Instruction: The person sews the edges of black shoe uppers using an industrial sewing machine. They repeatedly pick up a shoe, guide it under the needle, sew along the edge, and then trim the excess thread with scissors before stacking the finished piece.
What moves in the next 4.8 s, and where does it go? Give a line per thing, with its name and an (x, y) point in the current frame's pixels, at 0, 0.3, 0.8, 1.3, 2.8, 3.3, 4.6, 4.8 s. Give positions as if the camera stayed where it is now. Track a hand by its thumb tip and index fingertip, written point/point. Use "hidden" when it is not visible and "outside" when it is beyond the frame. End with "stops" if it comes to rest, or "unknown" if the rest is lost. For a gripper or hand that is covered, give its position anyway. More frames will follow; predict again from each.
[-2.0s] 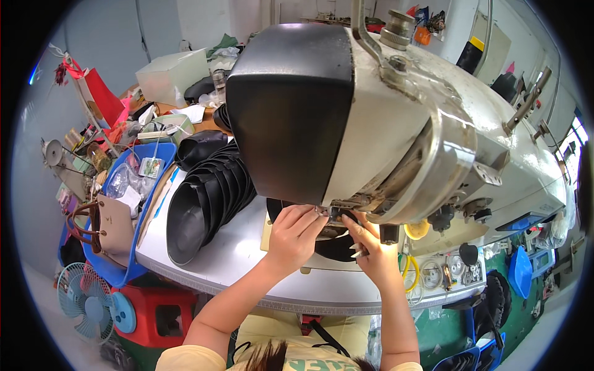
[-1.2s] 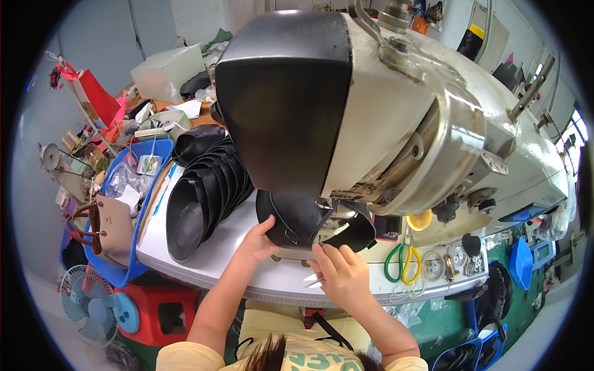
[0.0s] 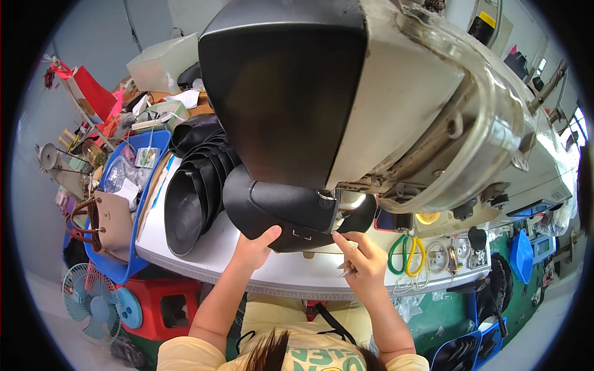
black leather shoe upper: (290, 211) (290, 211) (294, 208) (307, 221) (313, 233) (315, 230) (258, 224) (253, 223)
small thread snips: (347, 268) (350, 264) (328, 261) (345, 257) (377, 239) (380, 230) (292, 234) (267, 216)
left hand: (278, 229)/(277, 205) (280, 227)/(278, 205) (287, 217)/(281, 194) (286, 241)/(304, 232) (300, 273)/(306, 271) (304, 269)/(311, 266) (229, 218)/(232, 213) (225, 232)/(225, 220)
right hand: (344, 261)/(335, 235) (347, 256)/(338, 229) (320, 245)/(323, 224) (353, 240)/(338, 218) (374, 236)/(348, 216) (376, 223)/(352, 205) (287, 238)/(291, 230) (264, 221)/(274, 216)

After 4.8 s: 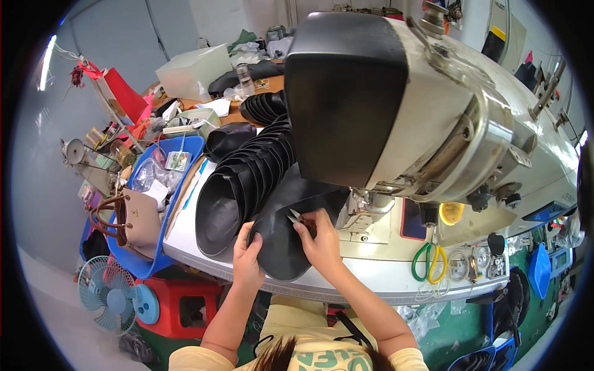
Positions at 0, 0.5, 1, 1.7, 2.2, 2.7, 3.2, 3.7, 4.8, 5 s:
black leather shoe upper: (291, 223) (261, 206) (213, 215) stops
black leather shoe upper: (229, 139) (229, 139) (229, 139) (224, 139) (288, 204) (312, 238) (362, 228) stops
small thread snips: (301, 220) (296, 236) (321, 253) (319, 253) (339, 242) (363, 244) (408, 231) (410, 220) (360, 254) (370, 250)
left hand: (259, 233)/(261, 222) (227, 223)/(226, 209) (191, 212)/(191, 206) (217, 159)/(212, 153) (278, 271)/(270, 272) (305, 262)/(307, 258) (342, 221)/(348, 216) (349, 216)/(359, 208) (347, 211)/(355, 204) (348, 211)/(356, 203)
right hand: (298, 224)/(307, 220) (295, 236)/(302, 235) (315, 257)/(322, 250) (311, 256)/(320, 249) (329, 236)/(331, 229) (333, 249)/(334, 233) (381, 228)/(389, 222) (399, 210)/(397, 201) (359, 241)/(369, 216) (372, 236)/(373, 214)

